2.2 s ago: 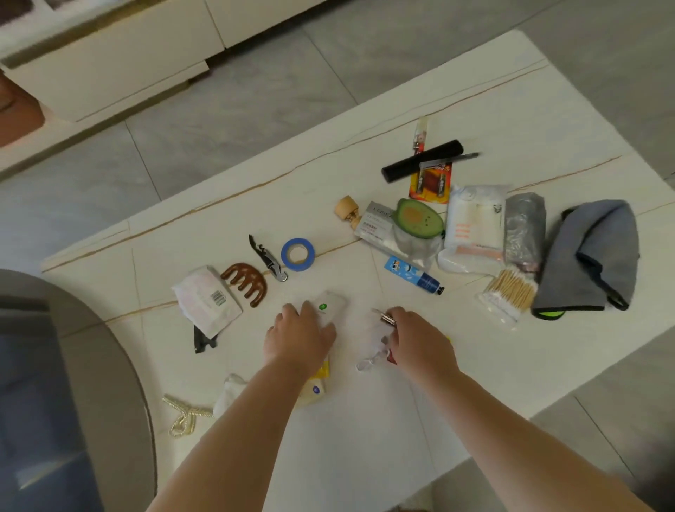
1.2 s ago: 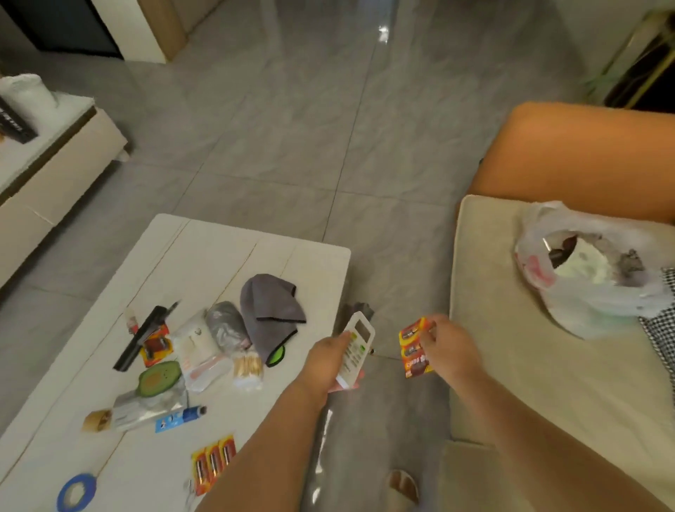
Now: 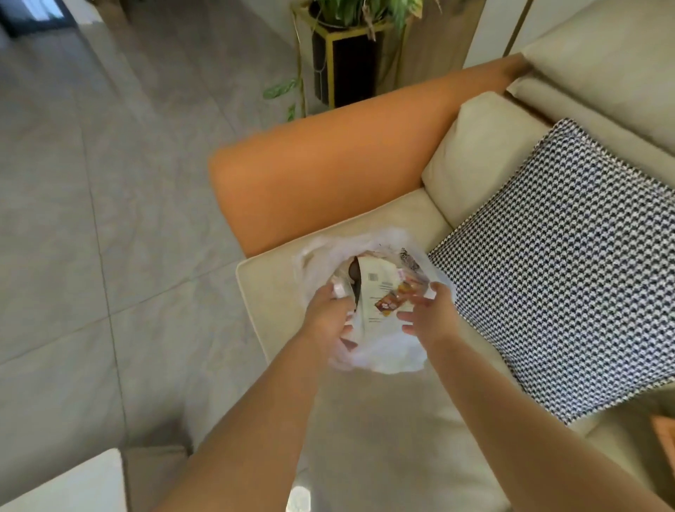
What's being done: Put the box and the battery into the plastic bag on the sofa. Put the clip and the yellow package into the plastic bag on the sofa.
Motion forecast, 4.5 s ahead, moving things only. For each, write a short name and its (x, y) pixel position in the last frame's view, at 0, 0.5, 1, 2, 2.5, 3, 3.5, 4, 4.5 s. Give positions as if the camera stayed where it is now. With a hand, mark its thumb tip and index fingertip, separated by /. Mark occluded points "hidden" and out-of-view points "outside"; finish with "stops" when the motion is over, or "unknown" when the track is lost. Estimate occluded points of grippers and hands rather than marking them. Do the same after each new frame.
white remote control: (341, 289) (367, 321) stops
left hand: (348, 306)/(350, 292) (342, 378)/(348, 377) outside unknown
right hand: (411, 306)/(417, 286) (393, 371)/(389, 356) outside unknown

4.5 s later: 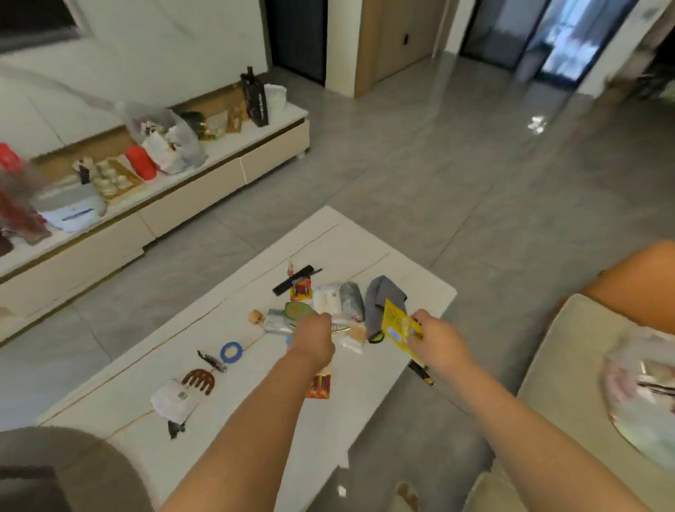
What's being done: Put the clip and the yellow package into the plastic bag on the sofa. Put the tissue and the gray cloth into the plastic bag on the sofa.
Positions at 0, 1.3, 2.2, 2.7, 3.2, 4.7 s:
gold metal hair clip: (339, 328) (674, 318) outside outside outside hidden
flat yellow sachet: (401, 327) outside outside outside stops
left hand: (320, 338)/(325, 326) outside/(674, 319) outside outside (658, 353)/(649, 352) (352, 337)/(344, 336)
right hand: (413, 333)/(413, 325) outside outside outside (671, 367)/(666, 367) (379, 317)/(380, 303)

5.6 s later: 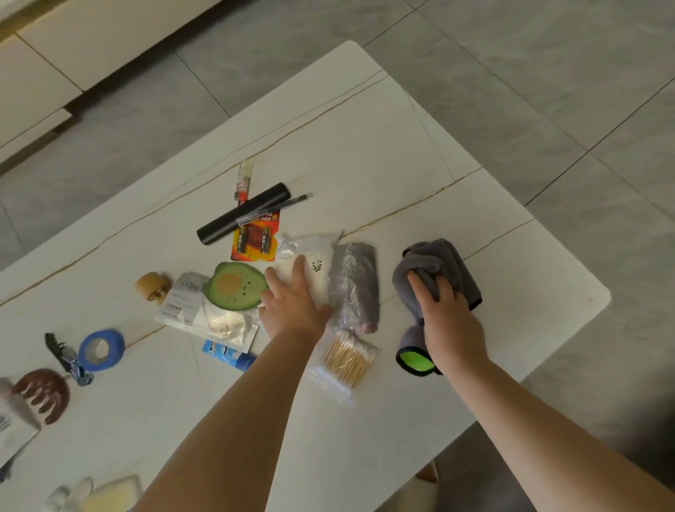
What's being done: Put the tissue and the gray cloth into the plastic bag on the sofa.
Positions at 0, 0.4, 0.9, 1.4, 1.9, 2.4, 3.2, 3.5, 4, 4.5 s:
white tissue pack in clear wrap: (306, 269) (335, 261) outside outside hidden outside outside stops
gray cloth with green lining: (432, 290) (466, 310) outside outside outside outside outside outside outside outside
left hand: (338, 299)/(296, 255) (365, 297)/(317, 245) outside unknown
right hand: (421, 316)/(415, 267) (476, 317)/(490, 250) outside unknown

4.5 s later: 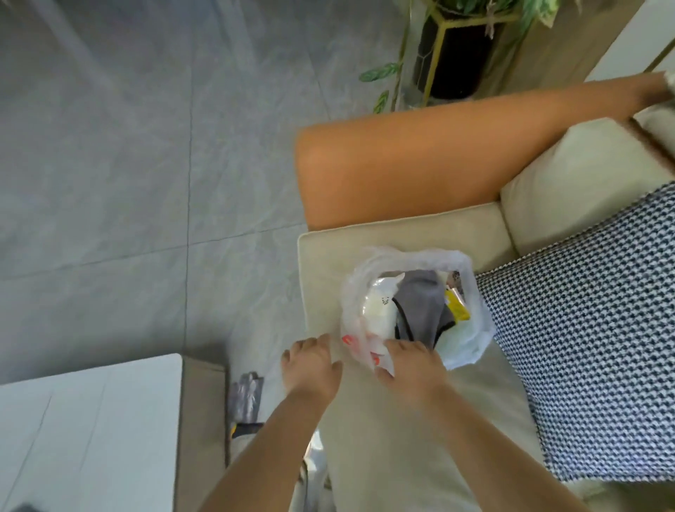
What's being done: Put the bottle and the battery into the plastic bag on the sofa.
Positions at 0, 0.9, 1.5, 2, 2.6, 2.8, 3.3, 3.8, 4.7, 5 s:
left hand: (338, 356)/(326, 332) outside outside outside outside outside outside outside outside outside
right hand: (377, 364)/(385, 346) outside outside outside outside outside outside outside outside outside

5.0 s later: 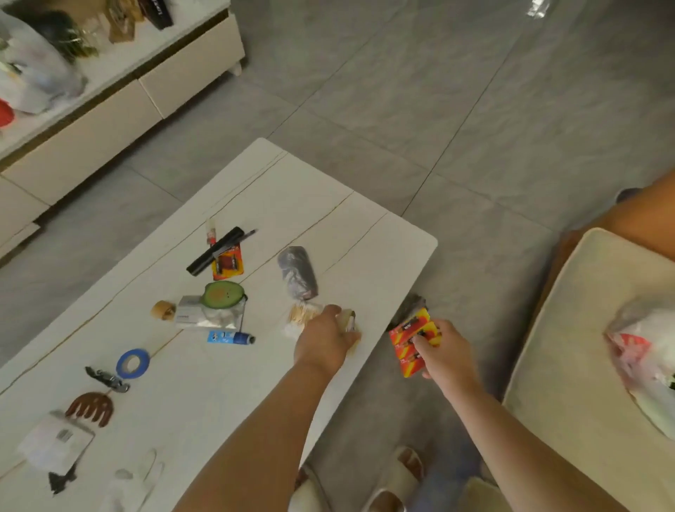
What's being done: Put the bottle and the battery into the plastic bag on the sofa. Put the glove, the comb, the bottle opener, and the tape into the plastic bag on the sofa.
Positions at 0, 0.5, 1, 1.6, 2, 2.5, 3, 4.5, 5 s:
red and yellow battery pack: (413, 341) (554, 345) (663, 416) outside outside outside outside hidden hidden
small pale yellow packet: (346, 322) (510, 315) (656, 364) outside outside outside outside hidden hidden
left hand: (355, 326)/(343, 308) (546, 314)/(521, 297) outside outside outside outside (561, 395)/(540, 383) outside outside/(86, 506)
right hand: (415, 334)/(421, 330) (589, 335)/(592, 336) outside outside outside outside (593, 414)/(587, 413) outside/(155, 482) (125, 479)/(139, 453)

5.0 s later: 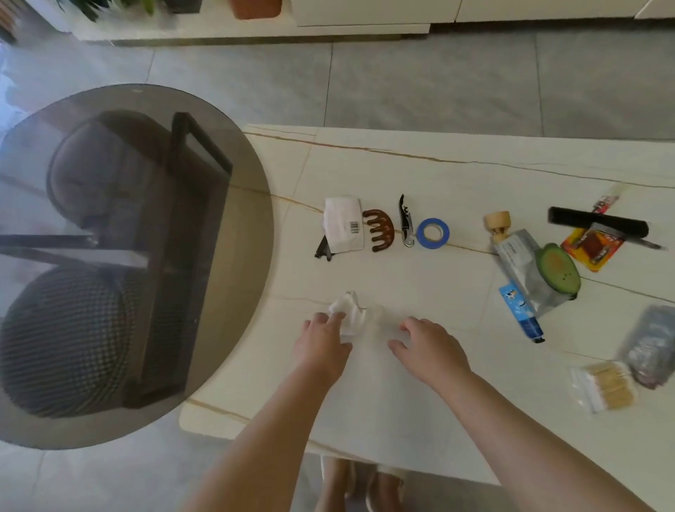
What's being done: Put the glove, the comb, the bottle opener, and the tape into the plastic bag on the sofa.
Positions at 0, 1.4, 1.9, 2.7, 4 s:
white glove: (349, 315) (360, 234) (362, 233) (385, 271) hidden
white packet with barcode: (344, 224) (348, 206) (353, 207) (376, 242) hidden
black corkscrew bottle opener: (406, 221) (406, 221) (405, 218) (422, 266) hidden
blue tape roll: (432, 233) (421, 239) (428, 224) (452, 272) hidden
brown wide-tooth comb: (379, 229) (379, 229) (379, 229) (382, 225) outside
left hand: (347, 338)/(341, 307) (348, 224)/(340, 219) (348, 224)/(343, 220) (370, 252)/(367, 251) unknown
right hand: (391, 335)/(401, 321) (426, 247)/(420, 230) (409, 236)/(416, 228) (430, 278)/(438, 277) unknown

